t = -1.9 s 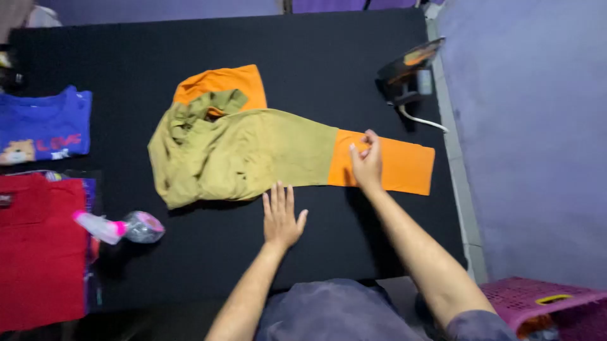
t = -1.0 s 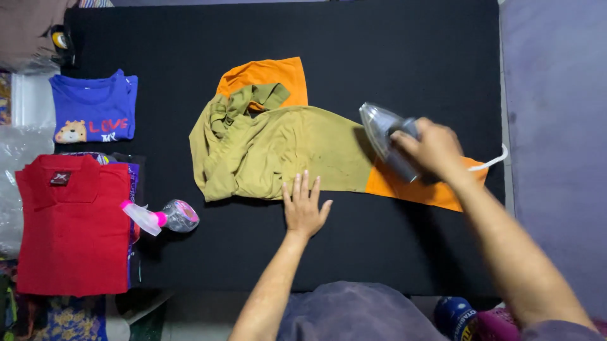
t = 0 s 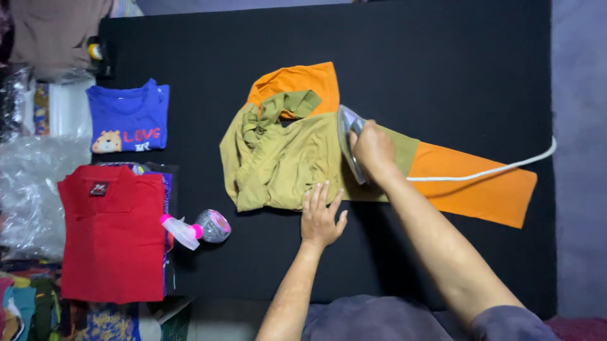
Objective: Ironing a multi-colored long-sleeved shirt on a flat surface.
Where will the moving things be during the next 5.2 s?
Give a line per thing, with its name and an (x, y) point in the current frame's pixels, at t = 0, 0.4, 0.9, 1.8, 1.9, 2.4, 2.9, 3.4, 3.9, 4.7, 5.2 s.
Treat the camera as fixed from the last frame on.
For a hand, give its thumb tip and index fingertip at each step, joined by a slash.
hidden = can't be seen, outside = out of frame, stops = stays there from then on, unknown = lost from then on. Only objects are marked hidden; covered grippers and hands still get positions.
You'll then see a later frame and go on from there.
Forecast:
clothes iron with white cord: (354, 147) (375, 157) (421, 172) (448, 178) (453, 180) (531, 215) (472, 198) (473, 180) (470, 198) (470, 197) (532, 212)
left hand: (345, 212)/(340, 189) (343, 213)/(340, 190) (344, 212)/(341, 189) (378, 209)/(376, 183) stops
right hand: (350, 133)/(368, 132) (370, 147)/(385, 149) (411, 162)/(427, 163) (440, 166)/(454, 172) (445, 166)/(461, 173) (533, 193)/(550, 205) (451, 205)/(463, 193) (454, 170)/(476, 171) (447, 207)/(454, 192) (449, 191)/(467, 188) (532, 191)/(548, 203)

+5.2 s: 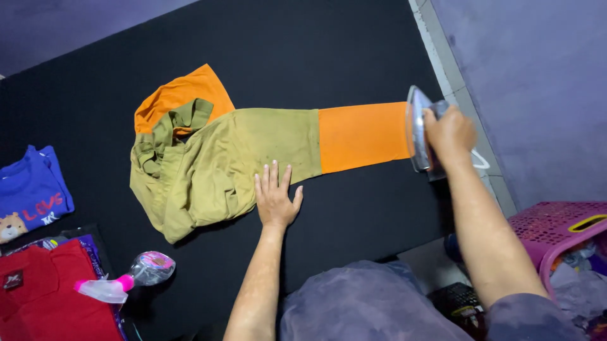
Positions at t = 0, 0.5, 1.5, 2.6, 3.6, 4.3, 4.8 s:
clothes iron with white cord: (426, 133) (318, 154) (234, 139) (393, 130) (378, 16) (379, 24) (379, 24)
left hand: (300, 187)/(289, 165) (283, 199)/(266, 178) (272, 201)/(258, 186) (274, 194)/(263, 183) (317, 175)/(301, 152) (226, 131)/(212, 113) (216, 142)/(217, 140)
right hand: (424, 113)/(443, 117) (322, 150)/(339, 138) (242, 126)/(260, 120) (395, 114)/(415, 116) (393, 34)/(406, 28) (363, 114)/(367, 98) (391, 116)/(394, 113)

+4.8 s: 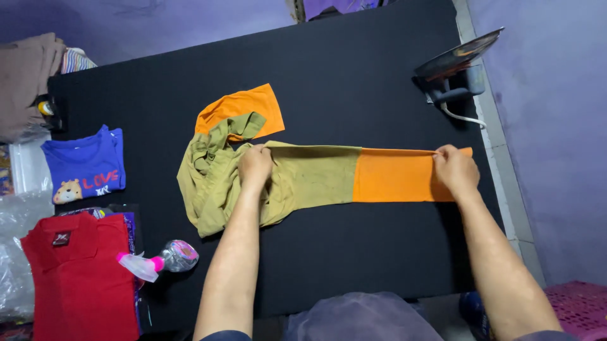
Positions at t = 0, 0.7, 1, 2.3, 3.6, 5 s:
olive and orange long-sleeved shirt: (271, 176) (275, 147) (280, 183) (264, 188) (252, 197) (281, 193)
left hand: (265, 147)/(266, 146) (229, 177)/(236, 158) (269, 229)/(272, 215) (238, 166)/(221, 152) (230, 235)/(217, 242) (343, 223)/(334, 194)
right hand: (437, 156)/(440, 153) (447, 143)/(447, 137) (444, 186)/(443, 181) (337, 201)/(339, 186) (309, 251)/(298, 245) (445, 125)/(479, 107)

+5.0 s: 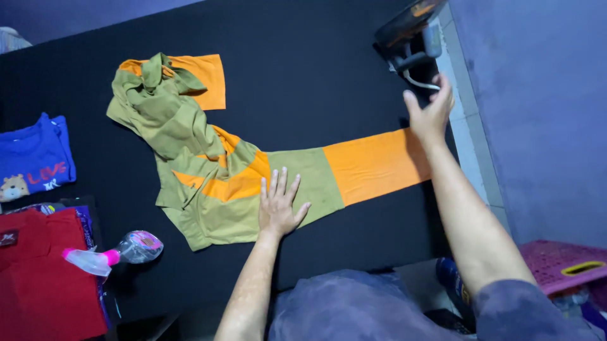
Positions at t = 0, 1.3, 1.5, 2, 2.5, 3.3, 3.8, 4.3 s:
clothes iron with white cord: (410, 36) (368, 170) (425, 151) (373, 180) (420, 151) (386, 152) (382, 167) (375, 153)
left hand: (309, 204)/(298, 174) (310, 202)/(300, 173) (311, 202)/(300, 174) (310, 202)/(300, 174) (307, 205)/(294, 176) (302, 211)/(287, 183) (299, 212)/(284, 184) (298, 214)/(284, 185)
right hand: (408, 96)/(441, 74) (363, 163)/(381, 159) (425, 136)/(445, 139) (367, 174)/(386, 171) (411, 149)/(426, 141) (377, 159)/(391, 145) (378, 184)/(383, 167) (363, 155)/(380, 147)

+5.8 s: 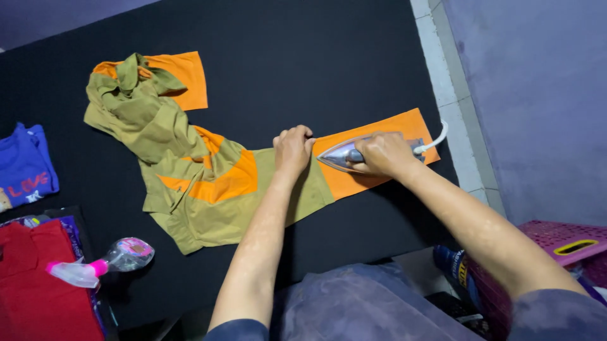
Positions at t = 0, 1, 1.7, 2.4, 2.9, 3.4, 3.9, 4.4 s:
clothes iron with white cord: (362, 156) (381, 177) (296, 185) (304, 174) (314, 205) (313, 200) (312, 200) (313, 177)
left hand: (313, 139)/(309, 133) (315, 206)/(297, 174) (286, 240)/(268, 213) (277, 249)/(263, 223) (273, 250)/(258, 226) (268, 241)/(265, 234) (265, 245)/(262, 240) (260, 246)/(255, 240)
right hand: (350, 164)/(364, 151) (380, 199)/(383, 180) (289, 188)/(303, 176) (296, 173)/(312, 165) (314, 228)/(315, 211) (310, 214)/(315, 198) (312, 218)/(313, 202) (310, 198)/(313, 180)

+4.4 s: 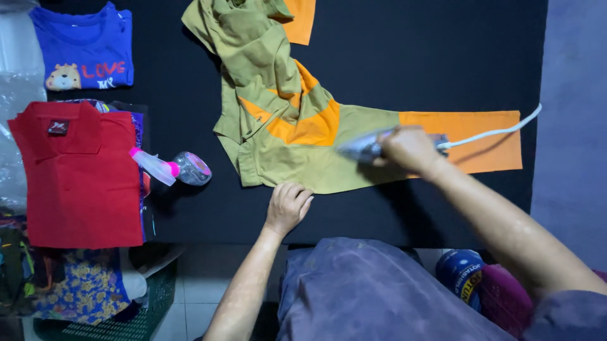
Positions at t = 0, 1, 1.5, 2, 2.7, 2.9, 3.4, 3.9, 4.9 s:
clothes iron with white cord: (387, 148) (373, 172) (366, 172) (383, 119) (442, 150) (500, 146) (520, 142) (524, 14) (519, 15)
left hand: (311, 199)/(310, 192) (306, 197)/(307, 190) (302, 197)/(306, 190) (301, 198)/(305, 192) (306, 196)/(302, 191) (315, 184)/(306, 186) (396, 183)/(393, 152) (393, 184)/(393, 152) (373, 184)/(366, 157)
right hand: (377, 168)/(386, 151) (368, 193)/(370, 177) (361, 194)/(364, 176) (372, 133)/(382, 120) (427, 141)/(448, 140) (489, 132)/(512, 138) (507, 128)/(529, 134) (520, 34)/(545, 28) (396, 129)/(402, 118)

